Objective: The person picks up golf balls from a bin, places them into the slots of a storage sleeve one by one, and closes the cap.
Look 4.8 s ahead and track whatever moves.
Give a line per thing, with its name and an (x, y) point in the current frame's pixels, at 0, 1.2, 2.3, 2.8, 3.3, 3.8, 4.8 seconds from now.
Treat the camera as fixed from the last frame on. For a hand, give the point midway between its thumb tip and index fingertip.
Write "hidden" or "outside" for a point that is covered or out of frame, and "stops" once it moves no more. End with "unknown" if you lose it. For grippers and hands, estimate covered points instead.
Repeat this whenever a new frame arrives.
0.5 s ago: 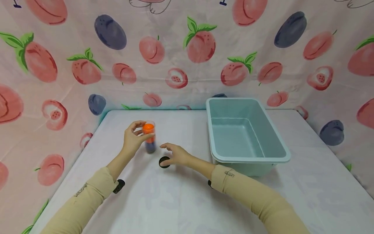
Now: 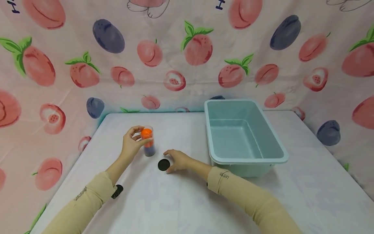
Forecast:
black round cap: (164, 165) (165, 161) (159, 147) (160, 142) (161, 136) (158, 130) (143, 121)
right hand: (166, 163) (166, 162) (160, 148) (161, 144) (160, 137) (157, 131) (141, 121)

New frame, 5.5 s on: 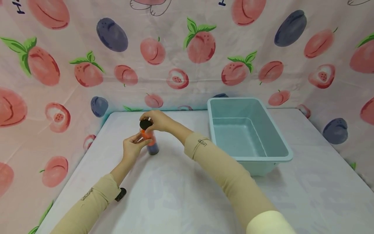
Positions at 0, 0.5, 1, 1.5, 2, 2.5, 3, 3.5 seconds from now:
right hand: (144, 127) (145, 130) (145, 131) (145, 132) (153, 129) (157, 130) stops

